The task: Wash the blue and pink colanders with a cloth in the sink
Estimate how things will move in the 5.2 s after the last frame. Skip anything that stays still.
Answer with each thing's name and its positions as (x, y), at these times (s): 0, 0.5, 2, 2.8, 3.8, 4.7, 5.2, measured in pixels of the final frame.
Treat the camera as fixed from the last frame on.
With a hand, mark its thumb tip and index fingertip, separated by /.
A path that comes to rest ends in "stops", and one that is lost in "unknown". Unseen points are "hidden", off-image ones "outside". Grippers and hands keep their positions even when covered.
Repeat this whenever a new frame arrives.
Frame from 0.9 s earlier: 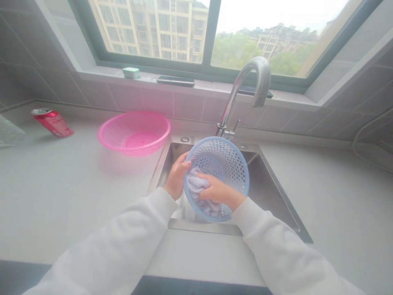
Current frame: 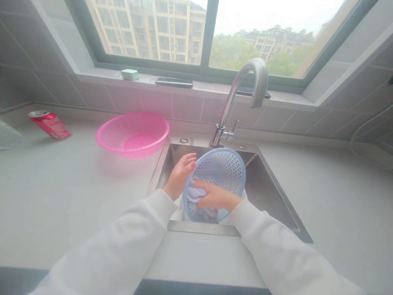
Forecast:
blue plastic colander: (215, 183) (210, 180) (207, 171) (211, 176) (220, 173) (216, 176) (223, 181)
light purple cloth: (199, 202) (230, 161) (212, 174) (203, 187) (208, 167) (203, 170) (227, 159)
left hand: (195, 161)/(197, 157) (209, 189)/(201, 154) (208, 176)/(193, 152) (197, 167)/(194, 151) (204, 177)/(199, 151) (197, 168)/(195, 147) (207, 181)/(208, 153)
right hand: (198, 204)/(191, 196) (219, 163)/(214, 157) (198, 183)/(195, 168) (196, 195)/(191, 189) (199, 177)/(197, 171) (197, 190)/(189, 187) (218, 168)/(214, 158)

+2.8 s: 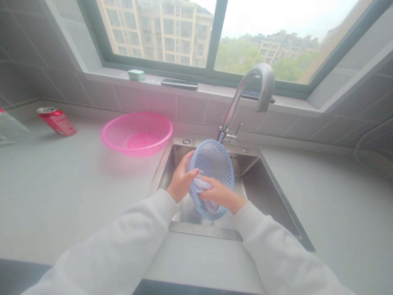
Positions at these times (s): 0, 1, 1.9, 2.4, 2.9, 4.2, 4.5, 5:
blue plastic colander: (212, 178) (222, 176) (217, 178) (225, 184) (214, 181) (222, 183) (216, 180) (218, 179)
light purple cloth: (204, 188) (210, 170) (205, 172) (229, 162) (205, 205) (223, 174) (204, 203) (220, 184)
left hand: (199, 169)/(196, 152) (206, 179)/(202, 153) (199, 170)/(197, 148) (209, 183)/(210, 155) (199, 171)/(201, 152) (214, 192)/(213, 158) (203, 178)/(204, 155) (212, 194)/(214, 160)
right hand: (197, 197)/(192, 190) (201, 178)/(198, 172) (198, 191)/(190, 189) (219, 170)/(216, 160) (205, 205)/(203, 204) (214, 175)/(212, 169) (206, 197)/(199, 196) (211, 178)/(207, 169)

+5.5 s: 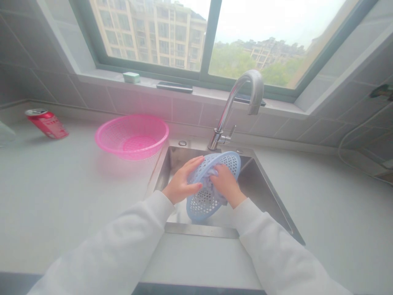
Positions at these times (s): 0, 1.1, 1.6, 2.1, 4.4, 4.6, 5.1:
blue plastic colander: (212, 184) (214, 182) (215, 187) (214, 182) (205, 168) (203, 169) (198, 177)
light purple cloth: hidden (195, 199) (205, 183) (212, 176) hidden (248, 166) (242, 163)
left hand: (206, 187)/(207, 159) (199, 177)/(200, 156) (205, 182)/(205, 161) (201, 177)/(202, 156) (173, 154)/(184, 152) (176, 156)/(185, 154) (189, 165)/(186, 170)

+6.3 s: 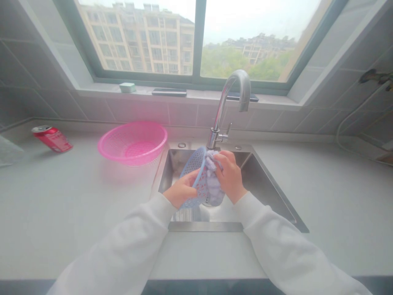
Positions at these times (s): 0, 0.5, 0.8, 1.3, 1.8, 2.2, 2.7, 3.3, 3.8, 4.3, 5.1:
blue plastic colander: (194, 179) (192, 180) (193, 177) (195, 181) (194, 180) (201, 188) (196, 183) (199, 188) (194, 185) (193, 184) (198, 183)
light purple cloth: (213, 176) (206, 182) (210, 178) (211, 183) (207, 179) (223, 190) (215, 179) (218, 179) (208, 176) (205, 172) (213, 180)
left hand: (205, 197)/(214, 172) (201, 195)/(210, 170) (202, 197)/(211, 171) (198, 197)/(210, 171) (196, 196)/(208, 170) (197, 208)/(216, 180) (196, 203)/(213, 177) (198, 204)/(212, 176) (203, 192)/(209, 171) (197, 196)/(208, 172) (198, 201)/(212, 177)
right hand: (213, 164)/(210, 158) (206, 175)/(200, 169) (210, 169)/(204, 161) (211, 165)/(205, 158) (204, 176)/(198, 175) (219, 157)/(218, 158) (213, 170)/(207, 169) (216, 164)/(213, 164) (206, 177)/(199, 176) (202, 182)/(195, 183) (210, 174)/(205, 173)

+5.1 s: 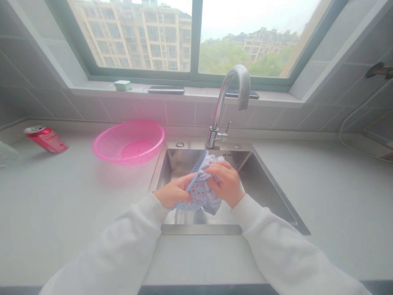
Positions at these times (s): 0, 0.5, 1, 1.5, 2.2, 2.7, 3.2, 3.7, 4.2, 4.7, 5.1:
light purple cloth: (211, 181) (214, 186) (217, 185) (210, 183) (213, 185) (215, 182) (213, 180) (209, 175) (220, 188) (207, 176) (219, 189)
left hand: (195, 204)/(210, 178) (197, 204)/(203, 182) (195, 215)/(215, 183) (191, 208)/(211, 176) (188, 211)/(212, 182) (194, 211)/(208, 182) (197, 208)/(213, 184) (194, 204)/(211, 182) (196, 214)/(212, 186) (199, 203)/(208, 175) (199, 210)/(214, 183)
right hand: (208, 174)/(203, 174) (213, 169)/(208, 166) (214, 168)/(208, 165) (209, 172)/(204, 171) (213, 170)/(209, 169) (214, 169)/(211, 167) (212, 176)/(207, 175) (207, 180)/(201, 181) (218, 166)/(216, 164) (205, 183)/(198, 184) (217, 168)/(212, 166)

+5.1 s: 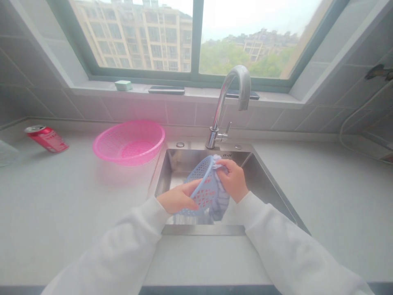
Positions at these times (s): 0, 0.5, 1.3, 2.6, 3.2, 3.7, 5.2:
blue plastic colander: (199, 187) (198, 189) (189, 187) (193, 185) (195, 189) (194, 192) (193, 182)
light purple cloth: (219, 188) (219, 190) (204, 175) (209, 177) (215, 179) (212, 183) (216, 190)
left hand: (199, 210)/(214, 182) (194, 212)/(214, 186) (201, 195)/(202, 173) (194, 204)/(202, 184) (206, 197)/(210, 176) (200, 207)/(213, 176) (196, 209)/(214, 174)
right hand: (217, 168)/(213, 166) (217, 168)/(214, 166) (203, 182)/(198, 184) (207, 180)/(202, 181) (214, 172)/(210, 171) (212, 176)/(205, 174) (215, 168)/(212, 166)

